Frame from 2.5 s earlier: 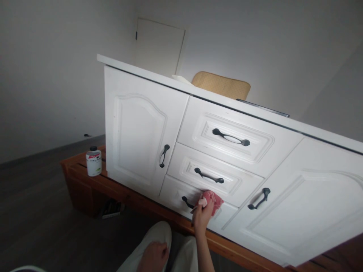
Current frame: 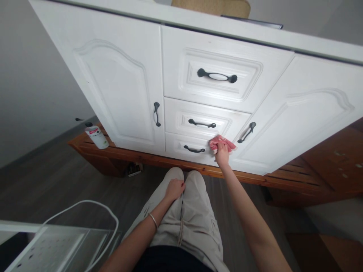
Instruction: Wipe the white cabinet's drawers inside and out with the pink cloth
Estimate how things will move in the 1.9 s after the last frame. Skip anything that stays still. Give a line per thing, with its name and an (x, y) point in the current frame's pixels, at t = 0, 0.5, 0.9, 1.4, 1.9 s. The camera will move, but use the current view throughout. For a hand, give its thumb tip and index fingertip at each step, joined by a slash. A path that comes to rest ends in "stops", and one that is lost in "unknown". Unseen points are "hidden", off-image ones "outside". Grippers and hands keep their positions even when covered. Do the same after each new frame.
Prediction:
pink cloth: (221, 144) (213, 158) (197, 182) (191, 188) (193, 189)
white drawer with black handle: (202, 122) (202, 122) (203, 124) (203, 124) (203, 138)
left hand: (184, 184)/(184, 189) (201, 132)/(202, 129) (207, 127)/(206, 128) (205, 126)/(206, 128) (204, 139)/(206, 142)
right hand: (218, 150)/(215, 146) (212, 153)/(213, 151) (202, 179)/(198, 177) (195, 186)/(193, 181) (194, 189)/(193, 183)

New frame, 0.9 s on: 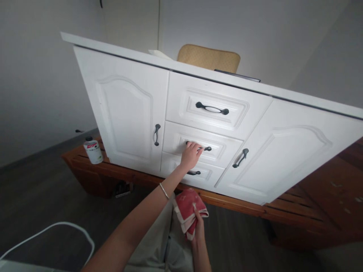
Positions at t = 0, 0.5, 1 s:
pink cloth: (189, 209) (183, 216) (185, 217)
white drawer with black handle: (199, 147) (199, 146) (198, 160)
left hand: (202, 150)/(202, 150) (200, 148)/(202, 151) (198, 162)/(200, 165)
right hand: (196, 205)/(191, 202) (187, 214)/(186, 208) (186, 218)/(186, 210)

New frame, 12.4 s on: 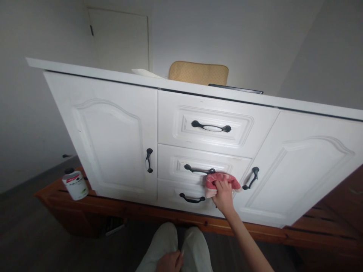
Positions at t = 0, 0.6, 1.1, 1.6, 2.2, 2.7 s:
pink cloth: (221, 183) (235, 186) (192, 270) outside outside outside
right hand: (216, 191)/(211, 186) (231, 185)/(232, 181) outside/(197, 265) outside/(194, 258) outside/(194, 261) outside/(195, 265)

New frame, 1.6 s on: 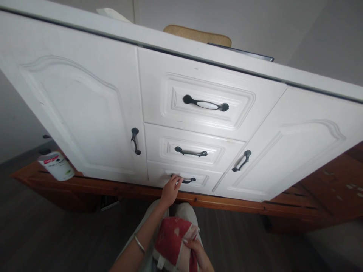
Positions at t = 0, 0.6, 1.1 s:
pink cloth: (176, 242) (177, 245) (178, 249)

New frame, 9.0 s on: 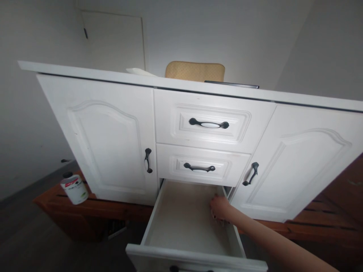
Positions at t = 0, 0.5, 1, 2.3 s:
pink cloth: hidden (226, 245) hidden (240, 253)
white drawer with black handle: (193, 265) (193, 265) (193, 270) (194, 197)

